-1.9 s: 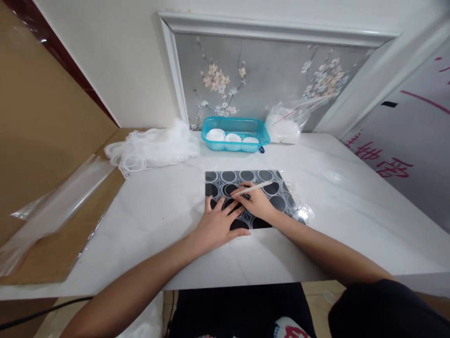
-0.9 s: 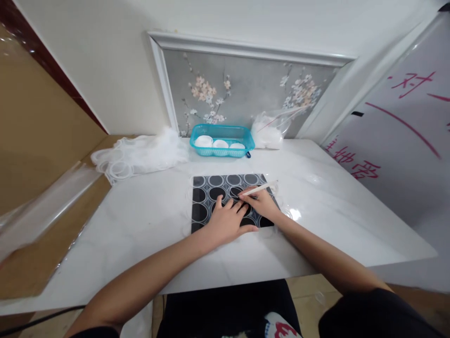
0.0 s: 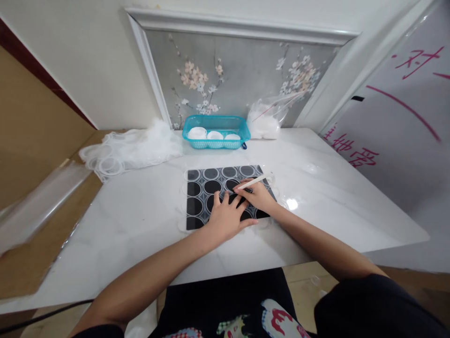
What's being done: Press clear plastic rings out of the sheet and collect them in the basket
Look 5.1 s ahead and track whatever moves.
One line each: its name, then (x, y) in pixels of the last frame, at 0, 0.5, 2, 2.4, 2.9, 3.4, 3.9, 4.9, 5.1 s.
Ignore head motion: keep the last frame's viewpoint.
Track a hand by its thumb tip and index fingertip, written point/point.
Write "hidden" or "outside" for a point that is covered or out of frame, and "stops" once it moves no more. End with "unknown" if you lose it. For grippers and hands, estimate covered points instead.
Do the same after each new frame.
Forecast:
white-handled craft knife: (252, 182) (252, 188) (265, 195) (287, 171) (285, 177) (283, 178) (339, 121) (260, 128) (262, 142)
bunch of clear plastic rings: hidden hidden hidden hidden hidden hidden hidden (217, 179) (213, 167)
left hand: (258, 220)/(248, 200) (260, 230)/(249, 202) (272, 218)/(256, 197) (273, 212)/(264, 187) (274, 215)/(261, 188) (276, 216)/(263, 189) (280, 209)/(270, 196) (205, 159)/(220, 160) (197, 156)/(208, 154)
right hand: (236, 189)/(233, 191) (236, 193)/(232, 196) (253, 188)/(248, 189) (269, 174)/(265, 178) (266, 178)/(262, 180) (265, 180)/(261, 182) (304, 125)/(291, 131) (229, 155)/(223, 162) (222, 157)/(216, 156)

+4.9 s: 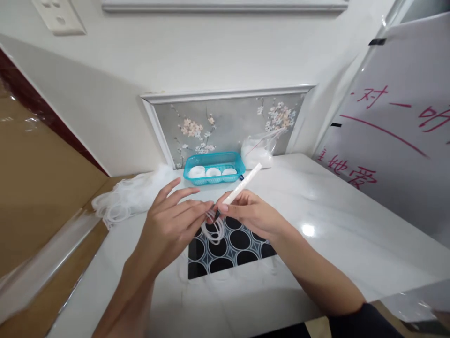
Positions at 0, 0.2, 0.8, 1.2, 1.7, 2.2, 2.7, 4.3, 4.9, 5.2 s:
white-handled craft knife: (239, 188) (249, 190) (219, 258) stops
bunch of clear plastic rings: (213, 228) (209, 217) (197, 232) (211, 230) (222, 239) (218, 245) (219, 259) (236, 260) (237, 257) (245, 241)
left hand: (203, 209)/(215, 209) (196, 207)/(203, 206) (197, 212)/(203, 214) (212, 219)/(217, 216) (234, 259)/(225, 212) unknown
right hand: (221, 206)/(217, 212) (218, 202)/(214, 201) (210, 218)/(205, 219) (201, 239)/(207, 247) (215, 239)/(207, 206) (212, 245)/(210, 226) (209, 292)/(206, 237) (226, 242)/(214, 226) (229, 236)/(218, 225) (235, 229)/(221, 219)

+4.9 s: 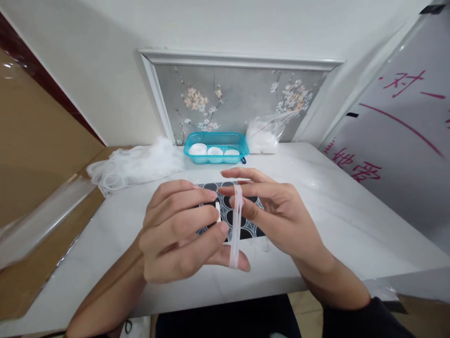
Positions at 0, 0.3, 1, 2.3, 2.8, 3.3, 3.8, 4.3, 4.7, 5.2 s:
white-handled craft knife: (219, 218) (219, 218) (219, 218) (190, 227) (203, 233) (279, 254) (291, 249) (309, 266) (278, 222) (269, 191)
clear plastic sheet of pre-cut rings: (228, 212) (228, 212) (228, 212) (214, 216) (218, 213) (221, 212) (222, 214) (223, 236) (228, 231) (229, 228)
bunch of clear plastic rings: (236, 226) (247, 211) (228, 148) hidden hidden hidden hidden hidden hidden hidden
left hand: (239, 242)/(210, 238) (240, 221)/(230, 212) (183, 218)/(190, 214) (195, 264)/(181, 259) (194, 264)/(195, 252) (184, 258)/(188, 251) (162, 280)/(165, 279) (152, 295)/(152, 290) (185, 231)/(182, 231) (183, 194)/(179, 197)
right hand: (229, 204)/(219, 193) (238, 197)/(222, 187) (227, 152)/(226, 145) (225, 206)/(223, 203) (228, 210)/(223, 209) (272, 227)/(282, 233) (280, 223)/(300, 230) (289, 228)/(311, 238) (275, 211)/(287, 212) (268, 189)/(275, 185)

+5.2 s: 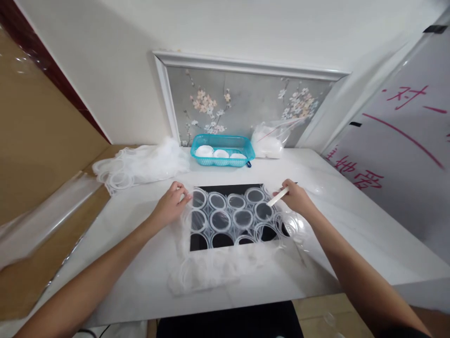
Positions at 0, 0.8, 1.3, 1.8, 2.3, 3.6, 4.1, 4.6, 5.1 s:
white-handled craft knife: (281, 195) (214, 195) (215, 199) (215, 201) (221, 196) (237, 201) (237, 202) (231, 217) (258, 205)
clear plastic sheet of pre-cut rings: (236, 230) (236, 221) stops
left hand: (190, 194)/(186, 198) (208, 239)/(198, 218) (209, 241)/(198, 221) (213, 246)/(201, 224) (206, 237)/(199, 230) (220, 242)/(215, 222) (221, 245)/(216, 222) (220, 241)/(214, 220) (236, 240)/(233, 217)
right hand: (274, 192)/(281, 189) (192, 199)/(200, 206) (195, 212)/(201, 213) (196, 211)/(200, 212) (209, 186)/(207, 189) (218, 207)/(223, 212) (219, 208)/(221, 211) (226, 198)/(221, 200) (241, 207)/(245, 212)

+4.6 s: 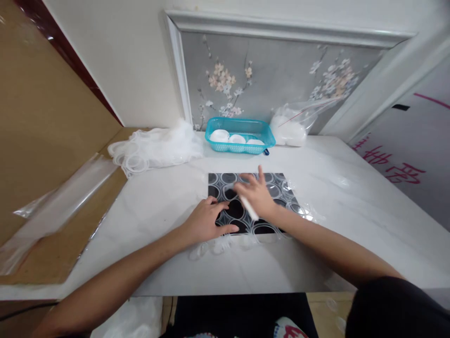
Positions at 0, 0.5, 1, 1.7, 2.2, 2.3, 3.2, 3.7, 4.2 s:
white-handled craft knife: (247, 205) (278, 194) (279, 193) (279, 180) (299, 188) (298, 188) (280, 205) (318, 190) (321, 186)
left hand: (237, 228)/(229, 206) (253, 227)/(249, 204) (257, 231)/(251, 208) (256, 240)/(250, 208) (276, 230)/(265, 201) (279, 230)/(267, 200) (286, 236)/(269, 204) (284, 220)/(273, 198) (284, 220)/(273, 198)
right hand: (242, 185)/(237, 186) (259, 195)/(262, 200) (257, 194)/(260, 200) (276, 176)/(268, 175) (277, 189)/(278, 196) (278, 189)/(277, 195) (276, 195)/(269, 194) (298, 187)/(296, 193) (298, 186)/(297, 192)

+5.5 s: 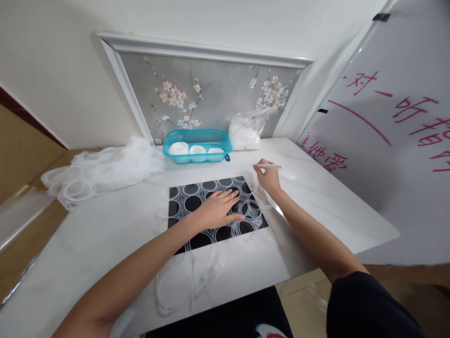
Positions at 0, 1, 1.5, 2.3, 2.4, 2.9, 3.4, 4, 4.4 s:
white-handled craft knife: hidden (246, 177) (266, 150) (239, 177) (239, 178) (236, 168) (222, 180) (223, 181) (213, 191)
left hand: (244, 217)/(239, 197) (246, 205)/(237, 189) (243, 211)/(235, 193) (236, 212)/(225, 194) (236, 213)/(226, 194) (236, 220)/(226, 196) (217, 220)/(208, 199) (217, 225)/(206, 204) (216, 230)/(206, 206)

